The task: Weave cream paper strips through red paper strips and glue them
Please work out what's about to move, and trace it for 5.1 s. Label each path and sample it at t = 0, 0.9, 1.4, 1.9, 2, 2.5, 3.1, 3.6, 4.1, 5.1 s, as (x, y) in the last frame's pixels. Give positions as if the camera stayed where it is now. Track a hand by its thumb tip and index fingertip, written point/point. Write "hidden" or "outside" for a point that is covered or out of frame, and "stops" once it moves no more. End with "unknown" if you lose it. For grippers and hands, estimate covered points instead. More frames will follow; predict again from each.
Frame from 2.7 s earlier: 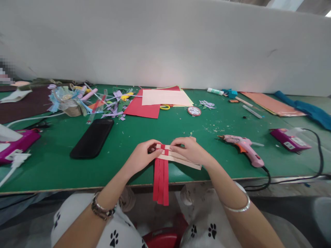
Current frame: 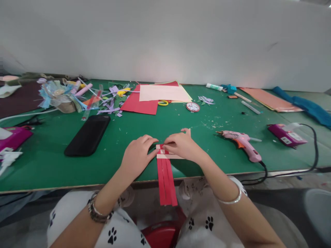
left hand: (157, 149)/(158, 143) (160, 150)/(163, 150) (163, 156)/(161, 151) (163, 157)/(162, 149) (162, 157)/(163, 148) (162, 156)/(163, 149) (164, 159)/(164, 151) (164, 159)/(163, 152) (163, 160)/(163, 151) (162, 158)/(160, 156)
right hand: (164, 145)/(166, 151) (174, 150)/(173, 153) (175, 152)/(177, 154) (174, 151)/(176, 155) (173, 150)/(176, 154) (173, 148)/(175, 151) (172, 158)/(171, 157) (172, 158)/(171, 157) (172, 153)/(172, 154) (176, 153)/(177, 157)

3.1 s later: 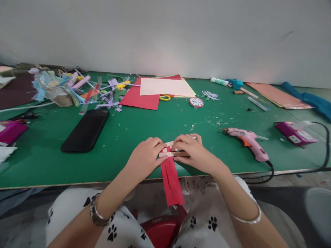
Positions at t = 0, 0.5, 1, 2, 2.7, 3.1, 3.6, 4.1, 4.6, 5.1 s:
left hand: (166, 157)/(166, 149) (166, 157)/(165, 149) (165, 157)/(165, 149) (164, 156)/(162, 154) (165, 151)/(165, 151) (165, 152)/(167, 147) (165, 151)/(165, 151) (162, 152)/(167, 147) (164, 150)/(165, 150) (165, 150)/(166, 146)
right hand: (175, 156)/(174, 154) (174, 156)/(173, 154) (174, 151)/(174, 152) (178, 150)/(179, 155) (182, 149)/(182, 145) (184, 137)/(179, 139) (185, 135)/(187, 139) (171, 139)/(173, 139) (217, 130)/(214, 128) (247, 141)/(253, 149)

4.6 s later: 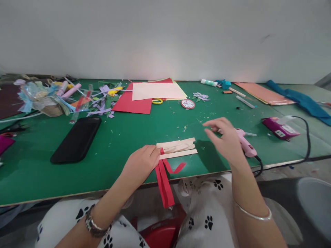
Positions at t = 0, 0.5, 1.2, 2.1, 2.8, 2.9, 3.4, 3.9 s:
pink hot glue gun: (244, 141) (236, 134) (216, 124) (186, 133) (198, 133) (199, 133) (187, 133) (202, 132)
right hand: (206, 130)/(203, 128) (236, 138)/(243, 145) (212, 137)/(219, 130) (191, 144)/(194, 135) (204, 142)/(204, 135) (204, 142)/(205, 135) (192, 143)/(193, 135) (206, 142)/(207, 134)

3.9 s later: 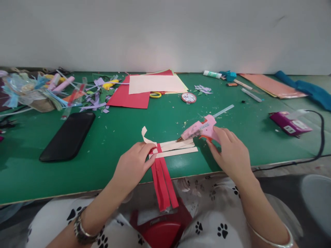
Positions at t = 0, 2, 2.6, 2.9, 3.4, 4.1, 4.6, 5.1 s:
pink hot glue gun: (203, 129) hidden (215, 127) (214, 128) (233, 123) (241, 130) stops

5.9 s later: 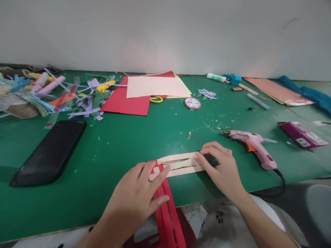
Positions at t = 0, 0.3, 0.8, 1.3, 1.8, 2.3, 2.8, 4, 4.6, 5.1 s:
left hand: (165, 191)/(168, 168) (168, 198)/(169, 168) stops
right hand: (199, 152)/(199, 159) (200, 153)/(200, 160) (199, 152)/(200, 160) (198, 151)/(200, 159) (204, 150)/(204, 155) (169, 170)/(166, 162) (168, 173)/(162, 162) (173, 155)/(169, 155) (179, 153)/(170, 149) (176, 158)/(181, 164)

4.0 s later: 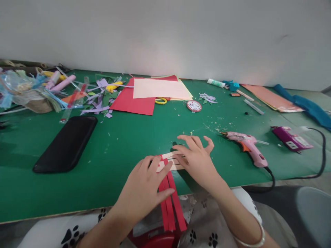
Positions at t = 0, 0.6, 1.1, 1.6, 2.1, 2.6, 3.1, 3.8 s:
right hand: (177, 151)/(173, 151) (183, 149)/(175, 146) (180, 153)/(184, 159) (182, 145)/(188, 150) (193, 146)/(197, 150) (197, 143)/(198, 145) (196, 140)/(198, 143) (195, 139)/(198, 143)

